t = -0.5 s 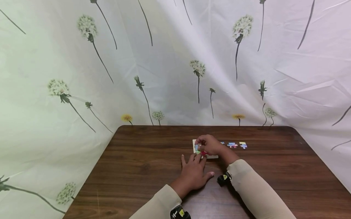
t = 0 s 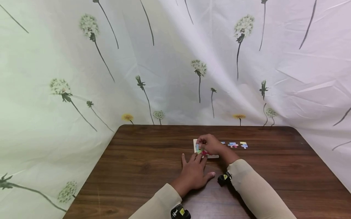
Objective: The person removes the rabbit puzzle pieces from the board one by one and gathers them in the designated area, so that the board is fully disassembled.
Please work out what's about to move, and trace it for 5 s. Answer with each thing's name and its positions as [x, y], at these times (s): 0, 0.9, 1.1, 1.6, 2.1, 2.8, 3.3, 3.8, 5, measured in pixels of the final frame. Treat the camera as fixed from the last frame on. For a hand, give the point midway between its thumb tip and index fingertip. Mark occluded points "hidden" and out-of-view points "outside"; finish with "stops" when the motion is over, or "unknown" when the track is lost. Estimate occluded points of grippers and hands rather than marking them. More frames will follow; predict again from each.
light blue and green puzzle piece: [198, 147] [198, 146] [199, 145] [204, 141] [213, 143] [222, 145] [223, 148] [223, 151] [223, 152]
right hand: [191, 146] [192, 142] [192, 142] [198, 139] [207, 142] [215, 144] [217, 147] [217, 149] [211, 144]

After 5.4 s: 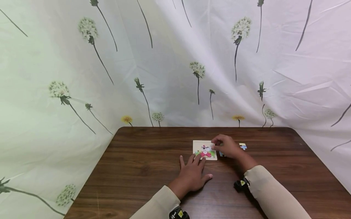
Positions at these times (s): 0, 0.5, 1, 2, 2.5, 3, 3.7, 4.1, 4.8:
rabbit face puzzle piece: [205, 148] [205, 148] [205, 148] [204, 147] [205, 147] [206, 146] [219, 146] [226, 148] [234, 150]
right hand: [205, 145] [199, 147] [196, 148] [197, 148] [196, 147] [197, 145] [211, 145] [218, 147] [225, 150]

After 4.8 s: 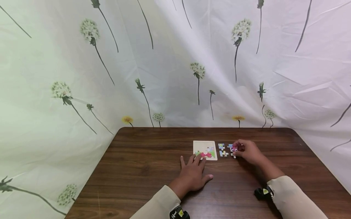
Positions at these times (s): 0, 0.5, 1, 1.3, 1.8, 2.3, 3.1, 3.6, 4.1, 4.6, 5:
right hand: [225, 150] [225, 151] [226, 152] [225, 150] [218, 147] [210, 147] [203, 149] stops

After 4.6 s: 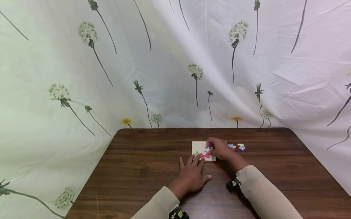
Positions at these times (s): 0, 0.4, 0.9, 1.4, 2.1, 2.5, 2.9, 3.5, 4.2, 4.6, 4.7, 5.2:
pale blue and white puzzle piece: [208, 150] [208, 150] [209, 150] [210, 148] [222, 149] [232, 149] [238, 150] [242, 154] stops
right hand: [200, 150] [201, 151] [201, 151] [202, 148] [213, 148] [222, 148] [229, 149] [233, 152] [234, 151] [231, 147] [230, 147] [219, 147]

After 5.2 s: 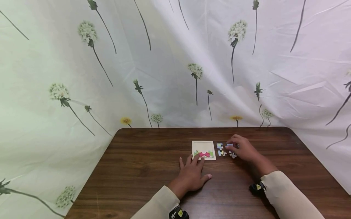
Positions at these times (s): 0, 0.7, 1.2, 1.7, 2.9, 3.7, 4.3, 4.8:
left hand: [200, 166] [196, 161] [187, 153] [188, 152] unknown
right hand: [219, 146] [201, 147] [197, 148] [192, 149] stops

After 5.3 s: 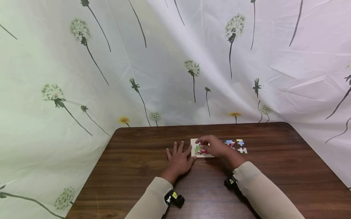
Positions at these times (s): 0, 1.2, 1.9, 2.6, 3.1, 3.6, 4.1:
green corner puzzle piece: [198, 149] [219, 155] [223, 158] stops
right hand: [191, 145] [213, 151] [216, 153] [214, 151] [209, 150] [202, 150] [196, 150]

